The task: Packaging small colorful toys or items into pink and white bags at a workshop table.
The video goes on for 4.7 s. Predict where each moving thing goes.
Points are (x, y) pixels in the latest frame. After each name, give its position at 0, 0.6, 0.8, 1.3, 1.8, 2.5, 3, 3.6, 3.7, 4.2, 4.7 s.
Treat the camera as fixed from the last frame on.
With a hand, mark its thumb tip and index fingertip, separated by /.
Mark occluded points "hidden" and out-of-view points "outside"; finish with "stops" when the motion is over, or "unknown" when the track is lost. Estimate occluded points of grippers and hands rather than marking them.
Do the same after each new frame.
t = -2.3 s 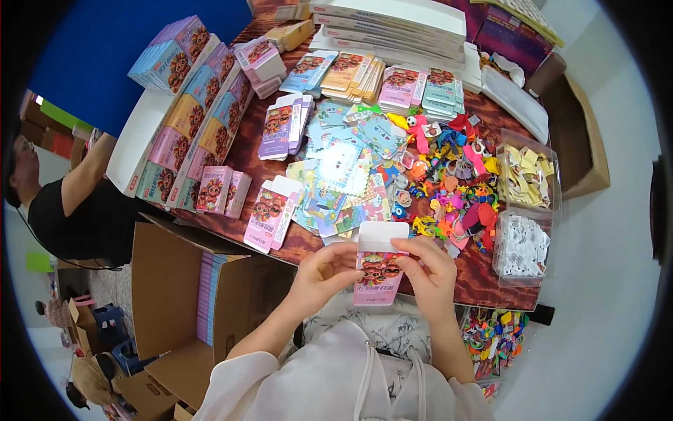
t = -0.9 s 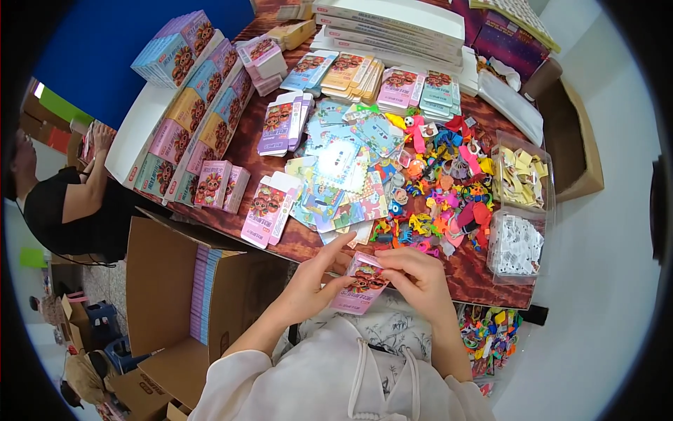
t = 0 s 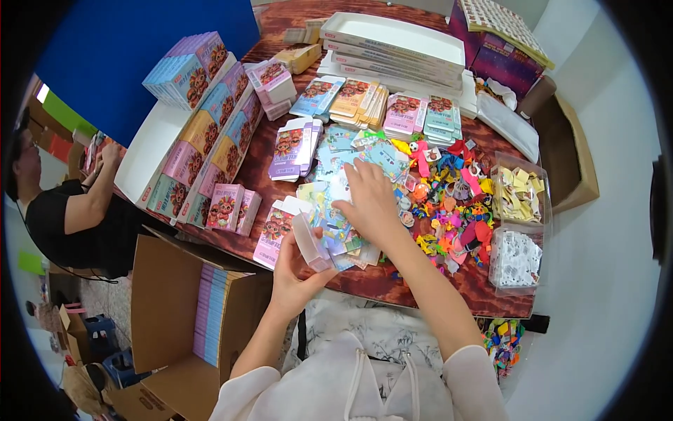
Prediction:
pink toy box: (311, 243) (344, 248) (353, 252) (363, 264) (372, 261) (369, 267) (372, 268) (384, 272) (385, 273) (389, 275) (384, 271)
blue cartoon card: hidden (395, 221) (389, 243) (379, 244) (376, 259) (375, 263) (375, 268) (389, 270) (390, 270) (395, 272) hidden
pale green plastic toy: hidden hidden hidden hidden hidden hidden (436, 267) (461, 267) (457, 275) (439, 256) hidden
left hand: (335, 273)/(308, 227) (339, 271)/(327, 231) (346, 272)/(339, 230) (354, 282)/(357, 240) (359, 283)/(359, 238) (361, 288)/(357, 243) (364, 289)/(361, 245) (368, 294)/(372, 248) (369, 293)/(372, 248) (378, 296)/(377, 252) (374, 289)/(375, 244)
right hand: (339, 201)/(346, 174) (414, 212)/(412, 219) (403, 241)/(411, 247) (376, 263)/(382, 256) (453, 256)/(456, 251) (488, 244)/(488, 246) (426, 266)/(432, 264) (442, 264)/(450, 262) (437, 269)/(445, 268) (424, 254)/(421, 244) (407, 259)/(408, 245)

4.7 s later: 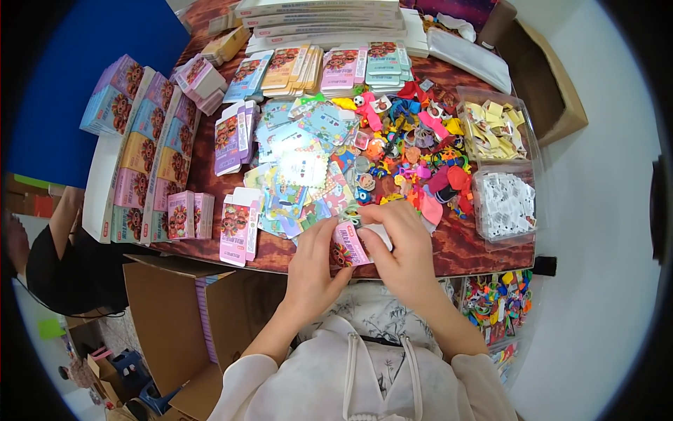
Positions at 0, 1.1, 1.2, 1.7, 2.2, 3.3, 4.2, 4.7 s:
pink toy box: (351, 245) (343, 246) (349, 244) (377, 241) (377, 239) (367, 241) (379, 243) (387, 244)
blue cartoon card: hidden (351, 237) (353, 235) (381, 239) (381, 236) (371, 240) (384, 240) hidden
left hand: (346, 266)/(332, 218) (349, 270)/(330, 226) (351, 268)/(333, 223) (379, 270)/(364, 219) (379, 271)/(366, 221) (370, 272)/(357, 221) (380, 271)/(365, 224) (387, 264)/(377, 219)
right hand: (367, 231)/(364, 214) (372, 244)/(369, 228) (375, 242)/(371, 225) (528, 219)/(527, 216) (522, 221)/(525, 211) (521, 205)/(519, 200) (523, 203)/(523, 197) (411, 229)/(412, 211)

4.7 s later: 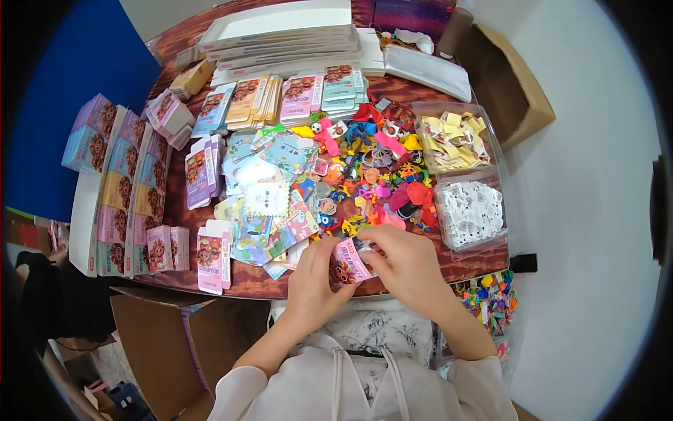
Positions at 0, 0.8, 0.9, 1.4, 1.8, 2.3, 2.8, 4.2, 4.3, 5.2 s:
pink toy box: (350, 263) (354, 260) (356, 262) (365, 274) (359, 272) (356, 278) (359, 281) (339, 271) (328, 272) (164, 250)
left hand: (355, 282)/(339, 240) (352, 286)/(329, 240) (350, 286)/(330, 239) (349, 296)/(344, 243) (346, 291)/(344, 249) (343, 291)/(333, 249) (346, 294)/(339, 250) (327, 273)/(319, 235) (318, 273)/(308, 234) (181, 266)/(142, 247)
right hand: (371, 247)/(370, 230) (372, 260)/(376, 236) (375, 260)/(379, 233) (378, 265)/(368, 260) (375, 262)/(386, 240) (371, 265)/(372, 256) (368, 260)/(369, 255) (352, 254)/(348, 237) (341, 257)/(336, 242) (203, 245)/(201, 240)

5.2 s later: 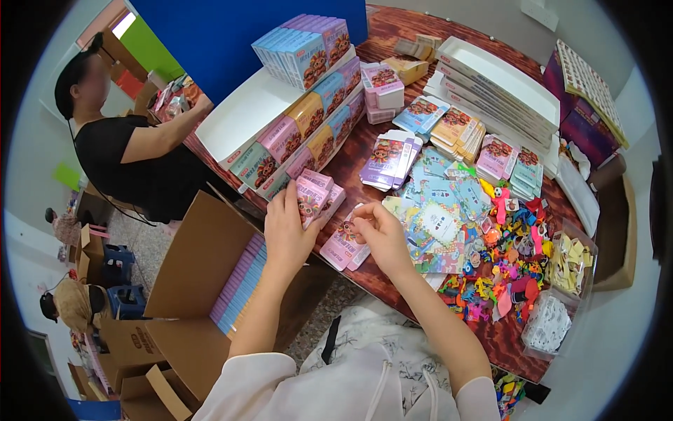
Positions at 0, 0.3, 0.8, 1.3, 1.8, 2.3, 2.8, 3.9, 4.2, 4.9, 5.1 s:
pink toy box: (348, 240) (348, 240) (348, 239) (376, 247) (432, 318) (453, 322) (447, 333) (434, 339) (438, 300) (421, 276) (429, 283)
green-edged cartoon card: hidden hidden hidden hidden hidden hidden hidden hidden hidden (491, 260) (466, 294)
left hand: (316, 221)/(291, 179) (321, 220)/(299, 177) (332, 204)/(305, 168) (375, 279)/(379, 223) (423, 342)/(436, 313) (430, 319)/(441, 291) (426, 327)/(444, 305) (421, 328)/(447, 312) (426, 324)/(436, 267) (406, 294)/(414, 248) (410, 297)/(427, 257)
right hand: (355, 220)/(354, 214) (366, 225)/(366, 217) (358, 243)/(366, 216) (393, 252)/(393, 242) (459, 322)/(465, 306) (471, 317)/(480, 309) (466, 321)/(468, 315) (450, 333)/(453, 319) (465, 296)/(464, 285) (499, 268)/(496, 265) (478, 293)/(479, 284)

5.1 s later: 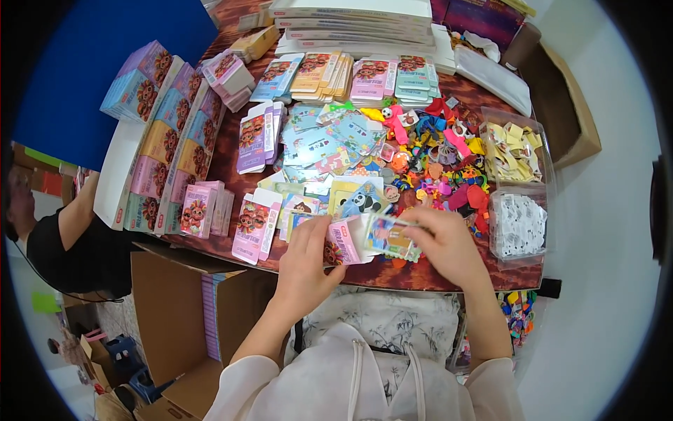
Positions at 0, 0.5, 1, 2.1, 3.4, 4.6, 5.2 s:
pink toy box: (344, 242) (347, 244) (347, 246) (352, 250) (361, 250) (377, 251) (382, 258)
green-edged cartoon card: (392, 237) (365, 232) (349, 245) (357, 247) (365, 248) (384, 249) hidden
purple plastic ring toy: hidden hidden hidden (439, 221) (474, 201) (445, 264) (401, 253)
black balloon: hidden (470, 209) hidden (451, 206) (463, 218) hidden hidden
left hand: (338, 263)/(330, 216) (343, 265)/(337, 218) (348, 275)/(340, 221) (354, 276)/(340, 225) (361, 280)/(350, 224) (363, 272)/(358, 225) (376, 278)/(368, 232)
right hand: (406, 230)/(403, 220) (369, 244)/(367, 217) (465, 209)/(469, 208) (450, 229)/(454, 224) (475, 199)/(474, 192) (431, 241)/(438, 239) (395, 224)/(392, 221)

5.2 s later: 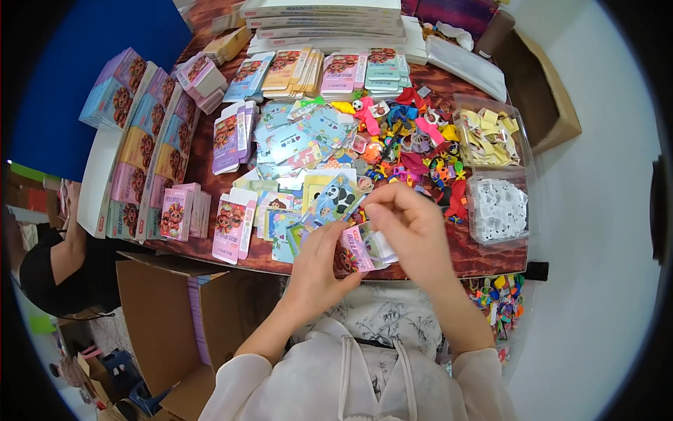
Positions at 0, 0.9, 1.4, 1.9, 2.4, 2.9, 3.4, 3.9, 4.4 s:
pink toy box: (360, 249) (364, 241) (372, 254) (369, 250) (355, 247) (402, 254) (379, 254) (361, 249) (361, 247)
green-edged cartoon card: hidden hidden (375, 251) (373, 248) (360, 245) (406, 252) (383, 252) (364, 247) (365, 245)
small white packet: hidden hidden hidden (511, 216) (523, 206) (510, 202) hidden hidden hidden
yellow-backed sticker: hidden hidden hidden hidden hidden hidden hidden (504, 141) (486, 216)
left hand: (356, 271)/(344, 224) (357, 264)/(344, 218) (367, 280)/(360, 230) (366, 274)/(360, 226) (357, 274)/(346, 224) (394, 278)/(398, 226) (377, 281)/(373, 231) (357, 276)/(351, 224) (360, 277)/(354, 223)
right hand: (368, 214)/(365, 211) (395, 235)/(391, 224) (509, 214)/(513, 213) (510, 213)/(512, 212) (523, 203)/(526, 203) (509, 205)/(510, 196) (481, 149)/(483, 136) (504, 148)/(505, 152) (506, 205)/(506, 201)

